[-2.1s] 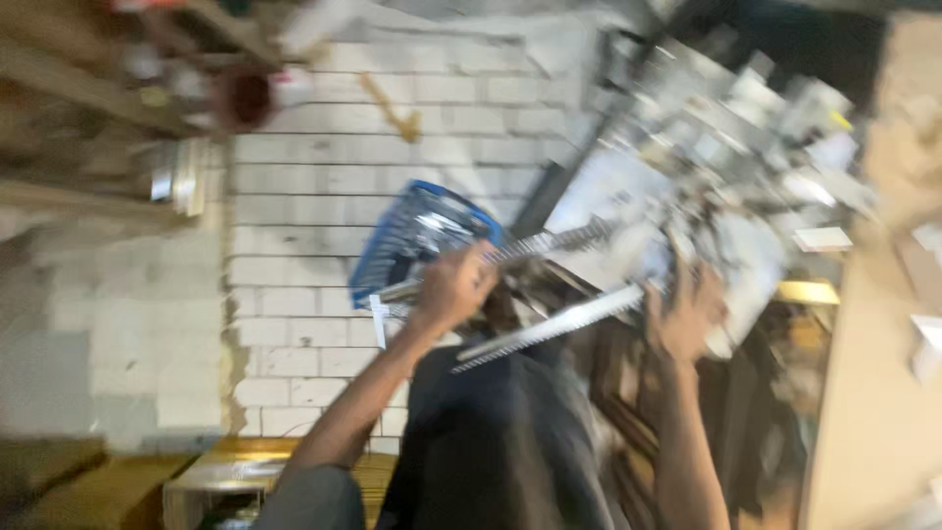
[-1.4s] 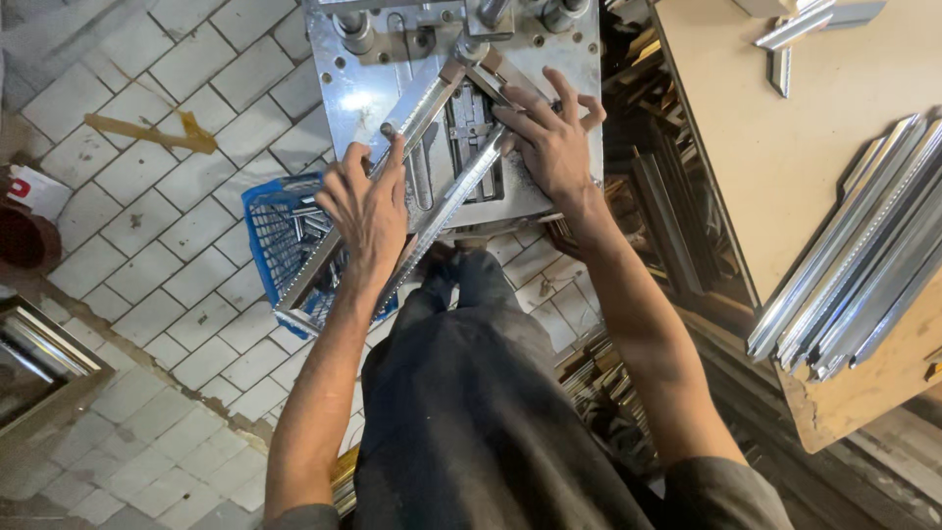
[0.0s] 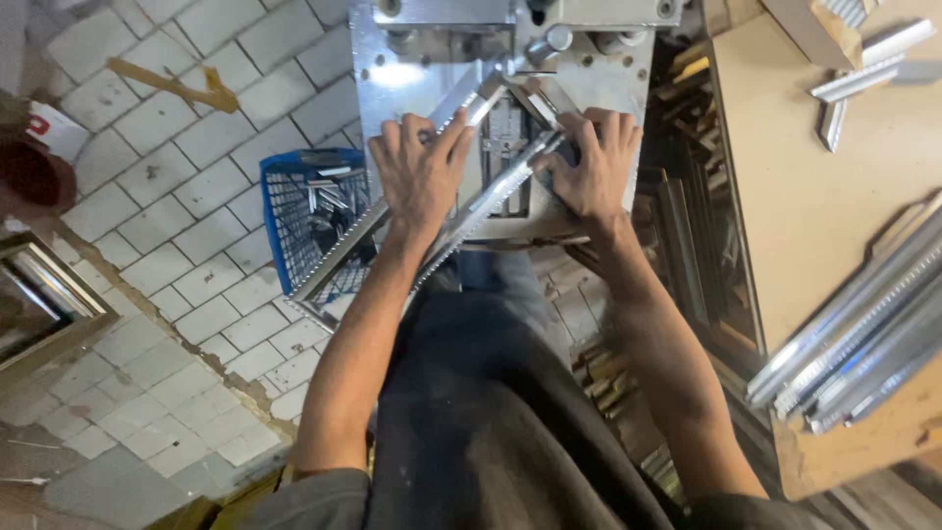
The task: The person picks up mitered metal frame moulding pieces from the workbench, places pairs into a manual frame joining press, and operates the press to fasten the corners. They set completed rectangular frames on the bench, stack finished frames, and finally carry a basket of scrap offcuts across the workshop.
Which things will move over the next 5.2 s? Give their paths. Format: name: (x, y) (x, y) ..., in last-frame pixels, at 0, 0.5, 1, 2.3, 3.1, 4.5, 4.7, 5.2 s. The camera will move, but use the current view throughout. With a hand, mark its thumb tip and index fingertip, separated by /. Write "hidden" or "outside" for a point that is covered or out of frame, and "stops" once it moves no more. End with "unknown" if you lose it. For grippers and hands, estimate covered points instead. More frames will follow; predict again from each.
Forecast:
silver rectangular frame: (434, 203) (423, 195) (191, 352) (427, 202) (433, 230) outside stops
short silver moulding piece: (913, 71) (913, 71) (913, 71) (913, 71) (913, 71) (913, 71) (892, 84) (748, 132)
left hand: (475, 131)/(468, 105) (300, 291)/(304, 276) outside/(31, 186) (470, 135)/(465, 116) (450, 174)/(440, 115) (534, 194)/(536, 178) (542, 190)/(545, 173) (669, 185)/(676, 175)
right hand: (528, 151)/(557, 111) (508, 181)/(545, 126) (538, 168)/(559, 115) (549, 148)/(557, 129) (538, 164)/(530, 141) outside (837, 121)/(875, 75) (744, 222)/(762, 205)

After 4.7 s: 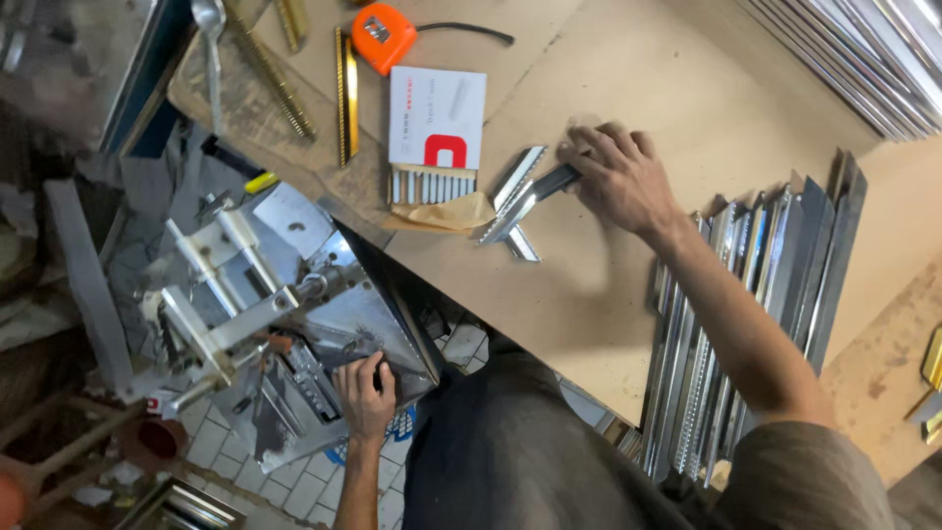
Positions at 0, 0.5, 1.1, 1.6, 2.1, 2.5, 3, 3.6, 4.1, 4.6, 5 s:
short silver moulding piece: (542, 188) (467, 275) (395, 358) (351, 428) (272, 408) (268, 357) (273, 359) (273, 356) (283, 345) (513, 169) (585, 110)
long silver moulding strip: hidden hidden (682, 351) (691, 335) (466, 334) (426, 371) (403, 356) (402, 361) (416, 366) (592, 254) (628, 243)
left hand: (386, 360)/(378, 349) (462, 319)/(478, 297) (409, 365)/(398, 350) (358, 424)/(363, 403) (306, 398)/(293, 389) (299, 355)/(283, 347) (307, 354)/(286, 348) (309, 360)/(289, 358) (293, 356)/(279, 353) (381, 427)/(370, 417) (493, 381)/(488, 371)
right hand: (585, 185)/(580, 144) (514, 335)/(513, 321) (698, 287)/(719, 285) (690, 287)/(707, 289) (508, 359)/(493, 334) (414, 361)/(398, 346) (366, 332)/(350, 317) (363, 335)/(350, 322) (354, 343)/(337, 320) (601, 344)/(612, 320) (657, 275)/(669, 263)

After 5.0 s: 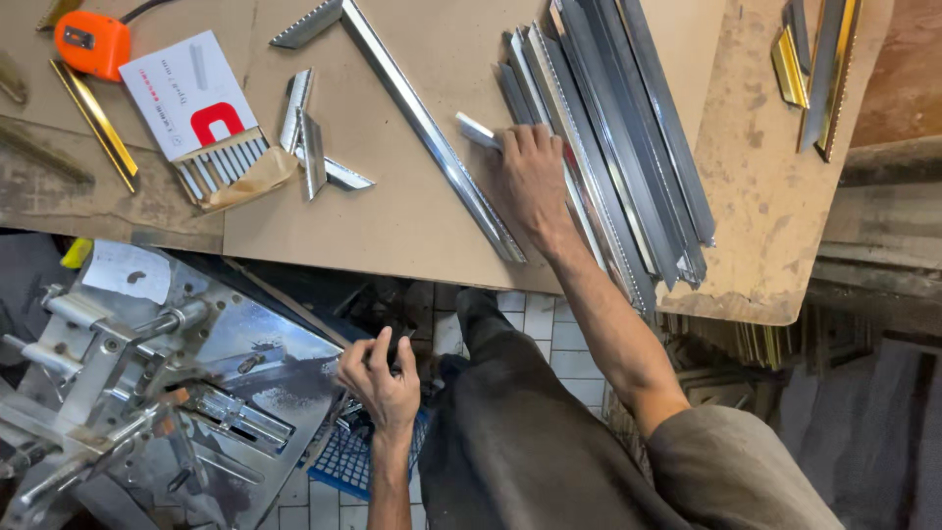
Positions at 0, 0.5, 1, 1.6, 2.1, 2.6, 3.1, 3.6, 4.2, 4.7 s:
short silver moulding piece: (306, 25) (306, 25) (306, 25) (306, 25) (306, 25) (306, 25) (306, 25) (306, 25) (369, 65) (239, 379)
long silver moulding strip: (434, 132) (434, 132) (434, 132) (434, 132) (434, 132) (434, 132) (434, 132) (434, 132) (411, 227) (320, 462)
short silver moulding piece: (478, 132) (382, 332) (285, 374) (159, 428) (162, 432) (163, 428) (178, 459) outside outside outside
long silver moulding strip: (567, 169) (581, 161) (513, 157) (328, 331) (323, 331) (327, 336) (313, 344) (354, 416) (389, 384) (364, 507)
left hand: (407, 338)/(386, 328) (403, 339)/(372, 329) (296, 455)/(277, 447) (211, 405)/(178, 412) (210, 404)/(183, 418) (215, 409)/(195, 422) (215, 434)/(201, 447) (355, 405)/(349, 394) (367, 390)/(352, 394) (361, 499)/(342, 498)
right hand: (498, 155)/(502, 138) (538, 157)/(568, 121) (512, 181)/(509, 177) (281, 355)/(249, 354) (243, 360)/(227, 350) (249, 360)/(237, 353) (320, 360)/(290, 322) (426, 267)/(435, 224) (377, 357)/(366, 350) (279, 414)/(234, 385)

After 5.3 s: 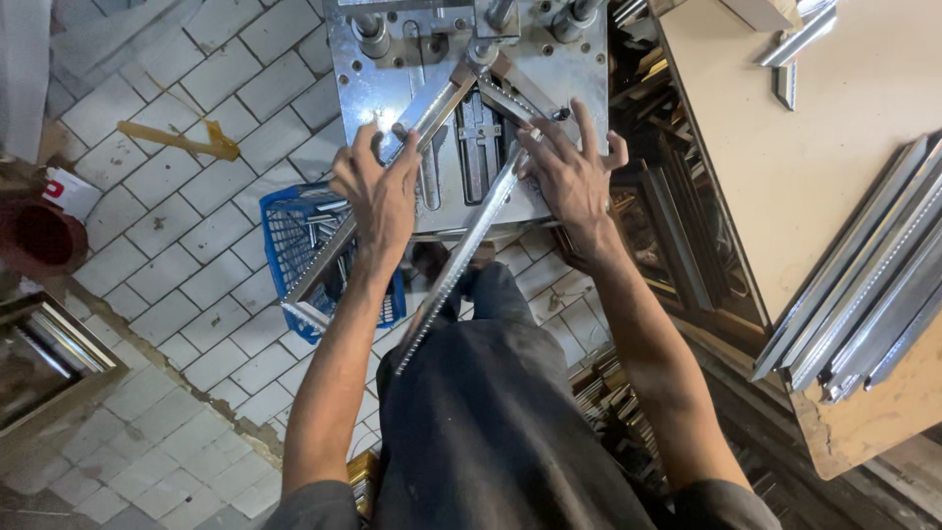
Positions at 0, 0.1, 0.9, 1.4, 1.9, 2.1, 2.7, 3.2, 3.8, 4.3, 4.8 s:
long silver moulding strip: (464, 258) (460, 256) (455, 219) (451, 222) (453, 219) (453, 216) (457, 232) (462, 222) (474, 216) (462, 228) (462, 212)
short silver moulding piece: (308, 317) (307, 314) (308, 312) (314, 310) (311, 310) (311, 311) (306, 324) (307, 328) (325, 309) (305, 349) (310, 313)
long silver moulding strip: (375, 194) (377, 192) (384, 195) (380, 196) (382, 194) (381, 194) (384, 206) (382, 203) (416, 220) (381, 232) (382, 193)
left hand: (423, 163)/(422, 133) (434, 152)/(434, 124) (441, 147)/(433, 119) (436, 140)/(431, 117) (444, 132)/(438, 109) (447, 126)/(439, 102) (441, 158)/(422, 121) (442, 162)/(417, 136) (451, 209)/(432, 179) (432, 201)/(428, 161) (450, 131)/(443, 100)
right hand: (522, 172)/(520, 136) (519, 159)/(517, 132) (512, 163)/(510, 139) (511, 160)/(509, 137) (512, 158)/(510, 132) (516, 150)/(509, 128) (514, 151)/(522, 138) (516, 150)/(522, 137) (518, 155)/(525, 141) (517, 152)/(524, 140) (510, 157)/(507, 127)

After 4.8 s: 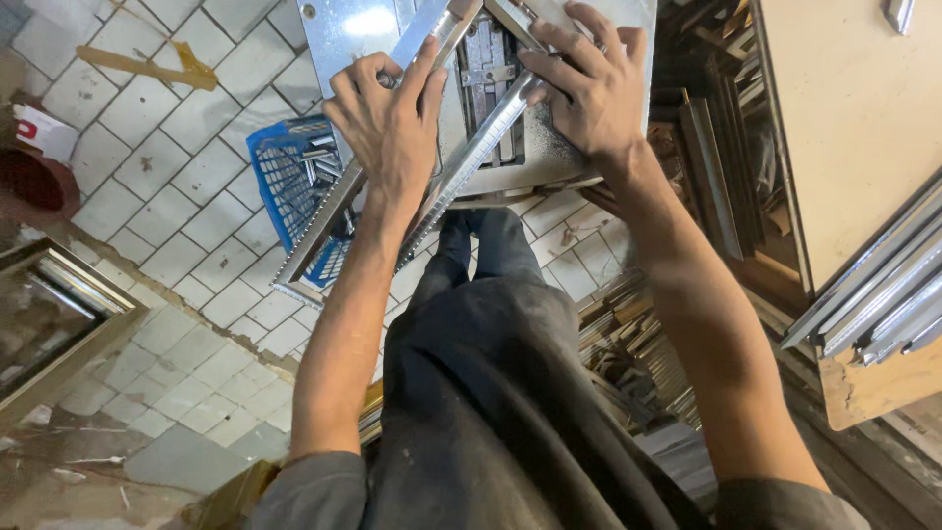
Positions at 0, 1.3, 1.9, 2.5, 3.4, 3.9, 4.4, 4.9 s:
short silver moulding piece: (512, 21) (519, 21) (510, 16) (477, 38) (569, 145) (371, 196) (513, 62) (520, 20)
long silver moulding strip: (468, 165) (470, 151) (468, 154) (410, 206) (370, 302) (328, 327) (467, 207) (465, 158)
short silver moulding piece: (300, 293) (298, 300) (294, 295) (265, 329) (61, 393) (184, 471) (320, 336) (295, 294)
long silver moulding strip: (371, 147) (371, 147) (360, 152) (329, 166) (267, 228) (215, 327) (384, 178) (367, 144)
left hand: (450, 61)/(440, 21) (453, 53)/(439, 22) (452, 61)/(432, 21) (294, 334)/(302, 317) (113, 419)/(139, 404) (295, 172)/(303, 188) (442, 121)/(429, 78) (444, 60)/(431, 25)
right hand: (526, 92)/(522, 53) (524, 78)/(569, 42) (528, 73)/(535, 26) (527, 92)/(552, 30) (533, 84)/(551, 31) (536, 100)/(547, 36) (522, 82)/(537, 45) (513, 88)/(525, 40)

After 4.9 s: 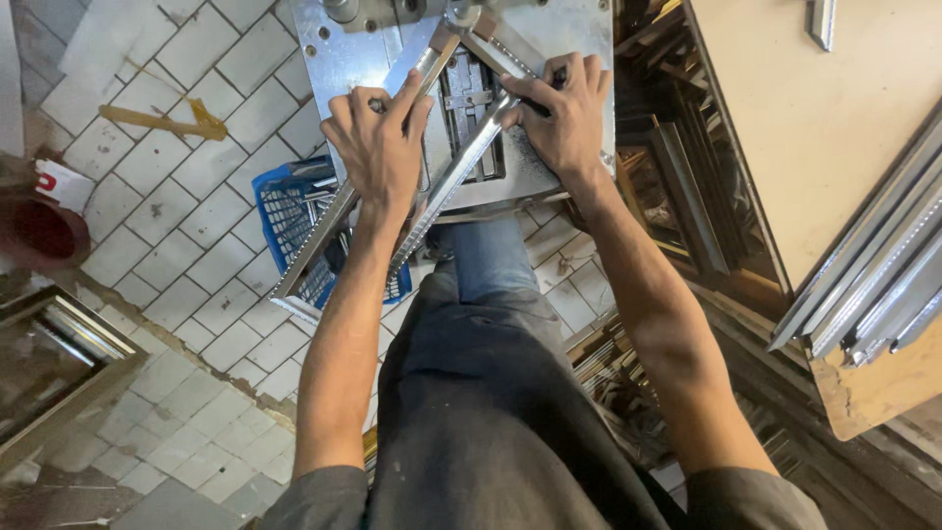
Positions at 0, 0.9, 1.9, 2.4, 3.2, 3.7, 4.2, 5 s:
long silver moulding strip: (453, 180) (415, 226) hidden hidden hidden hidden hidden hidden
long silver moulding strip: hidden hidden hidden hidden outside (787, 121) (533, 43) (574, 118)
short silver moulding piece: hidden outside outside outside outside (583, 24) (364, 93) (424, 38)
left hand: (432, 94)/(419, 65) (413, 146)/(377, 77) (562, 151)/(552, 119) (549, 155)/(534, 133) (753, 32)/(774, 11) (604, 46)/(590, 30) (385, 126)/(378, 108) (430, 89)/(418, 70)
right hand: (494, 117)/(502, 76) (490, 134)/(484, 101) unknown

